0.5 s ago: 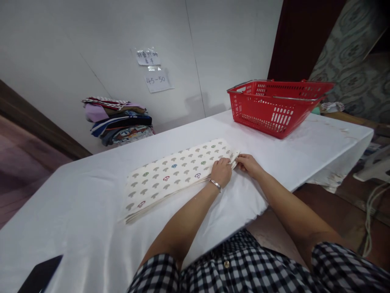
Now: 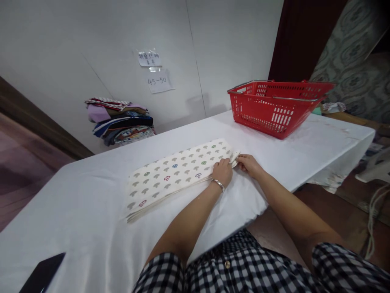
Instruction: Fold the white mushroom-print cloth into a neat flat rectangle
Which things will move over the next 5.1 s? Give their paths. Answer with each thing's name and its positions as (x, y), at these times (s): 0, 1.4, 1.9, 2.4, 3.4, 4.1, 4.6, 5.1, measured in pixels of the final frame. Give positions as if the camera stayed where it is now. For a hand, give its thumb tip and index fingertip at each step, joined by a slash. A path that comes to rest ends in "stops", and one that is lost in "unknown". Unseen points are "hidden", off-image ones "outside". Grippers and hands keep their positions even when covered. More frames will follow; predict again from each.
white mushroom-print cloth: (179, 173) (193, 171) (192, 173) (187, 173) (189, 172) (192, 169) stops
left hand: (230, 167)/(231, 167) (120, 220)/(121, 216) (124, 216)/(127, 213) (130, 224)/(131, 227) (140, 218)/(146, 214) (167, 199)/(170, 197) (160, 202)/(168, 194) (159, 181)/(160, 177)

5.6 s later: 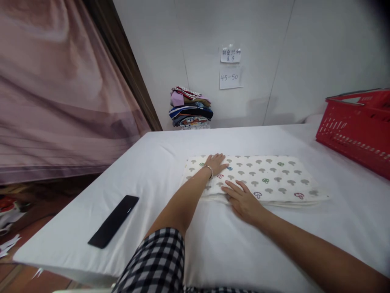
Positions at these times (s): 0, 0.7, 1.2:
left hand: (228, 165)/(225, 157) (202, 194)/(203, 181) (202, 184)/(205, 178)
right hand: (233, 202)/(229, 205) (230, 199)/(227, 200) (218, 203)/(216, 204)

